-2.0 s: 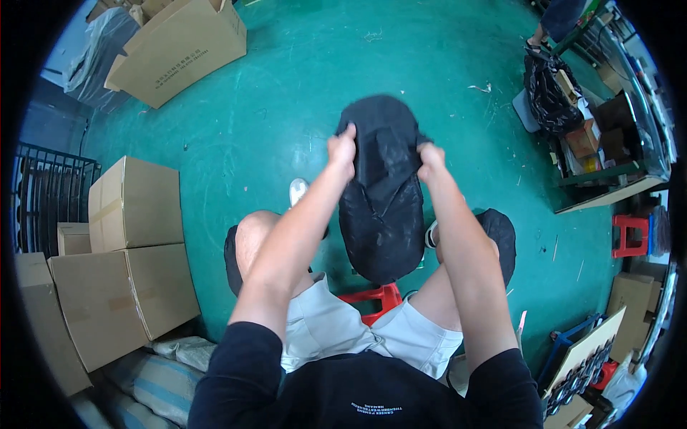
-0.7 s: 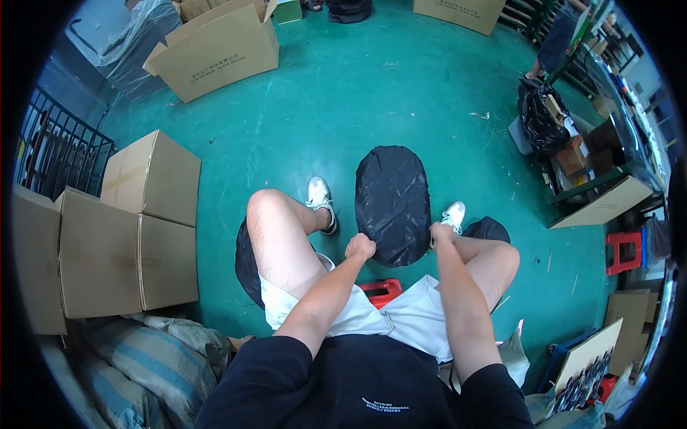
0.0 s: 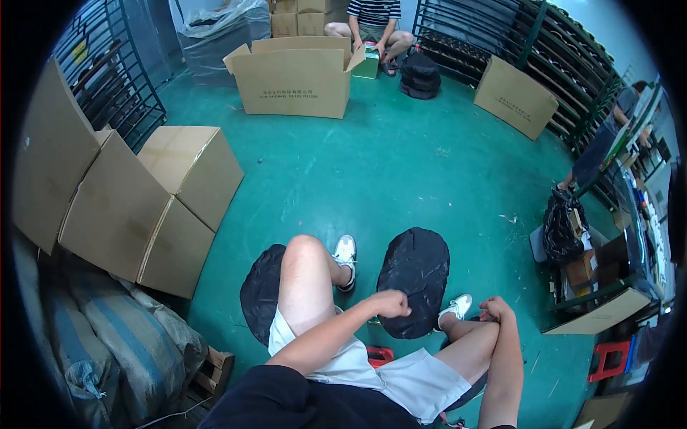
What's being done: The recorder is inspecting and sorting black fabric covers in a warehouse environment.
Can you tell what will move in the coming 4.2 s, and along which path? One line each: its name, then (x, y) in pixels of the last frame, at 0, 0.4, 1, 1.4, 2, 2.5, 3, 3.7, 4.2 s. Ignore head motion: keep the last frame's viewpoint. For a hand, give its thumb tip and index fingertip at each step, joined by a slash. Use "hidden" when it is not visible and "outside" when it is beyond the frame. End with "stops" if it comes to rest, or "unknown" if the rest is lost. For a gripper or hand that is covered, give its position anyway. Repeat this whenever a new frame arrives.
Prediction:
black fabric cover: (263, 293) (263, 293) (263, 293) (282, 292) (281, 284) (299, 195) (480, 217) (449, 179) (438, 187)
left hand: (408, 314)/(402, 310) (288, 224)/(289, 228) (311, 319)/(291, 308) (301, 318)/(295, 315) (280, 291)/(276, 290) (281, 158)/(279, 169) (452, 168)/(453, 179) (481, 213)/(474, 215) (488, 227)/(482, 227)
right hand: (480, 304)/(481, 306) (487, 298)/(486, 300) (502, 307)/(500, 308) (494, 303)/(491, 305) (480, 306)/(481, 307) (479, 306)/(480, 306) (465, 247)/(489, 222) (501, 221)/(474, 218) (495, 222)/(481, 221)

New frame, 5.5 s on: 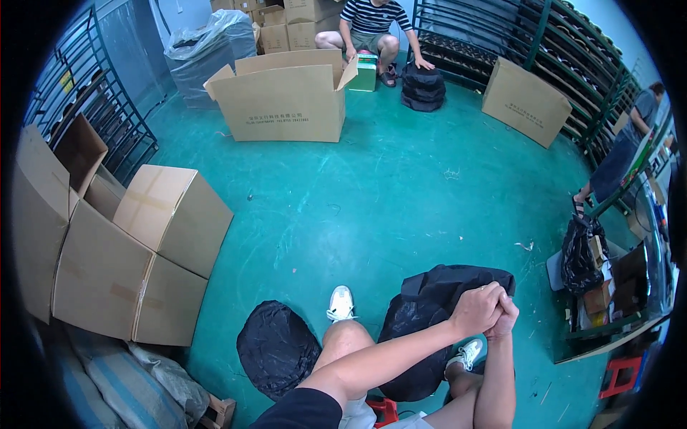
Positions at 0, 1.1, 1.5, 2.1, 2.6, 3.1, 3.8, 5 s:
black fabric cover: (456, 287) (502, 293) (501, 294) (499, 300) (498, 298) (497, 298) (496, 298) (492, 274)
left hand: (504, 301)/(497, 299) (477, 270)/(478, 279) (483, 285)/(488, 294) (486, 302)/(493, 313) (483, 297)/(492, 306) (484, 298)/(492, 306) (481, 299)/(490, 306) (449, 242)/(450, 245)
right hand: (508, 292)/(492, 292) (537, 281)/(526, 273) unknown

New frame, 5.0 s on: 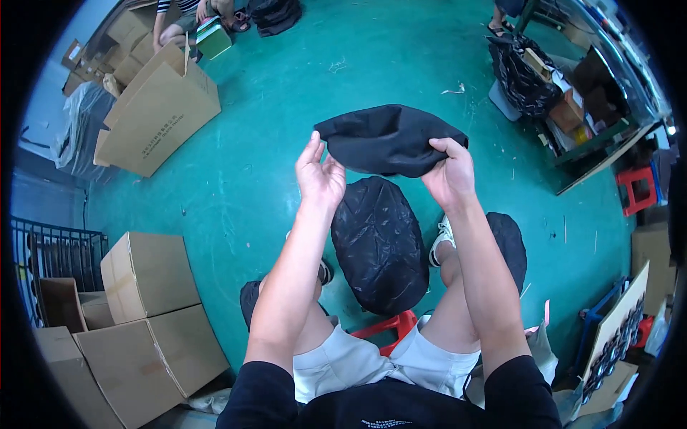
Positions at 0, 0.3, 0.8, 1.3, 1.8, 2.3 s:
black fabric cover: (390, 139) (410, 143) (404, 148) (380, 165) (355, 131) (368, 209)
left hand: (320, 135)/(327, 137) (332, 149)/(334, 152) (370, 151)/(388, 160) (318, 135)/(312, 129) (280, 124)/(277, 113) (318, 203)/(321, 205)
right hand: (436, 139)/(421, 123) (439, 135)/(425, 123) (444, 139)/(424, 119) (436, 134)/(419, 132) (422, 104)/(398, 105) (407, 196)/(408, 199)

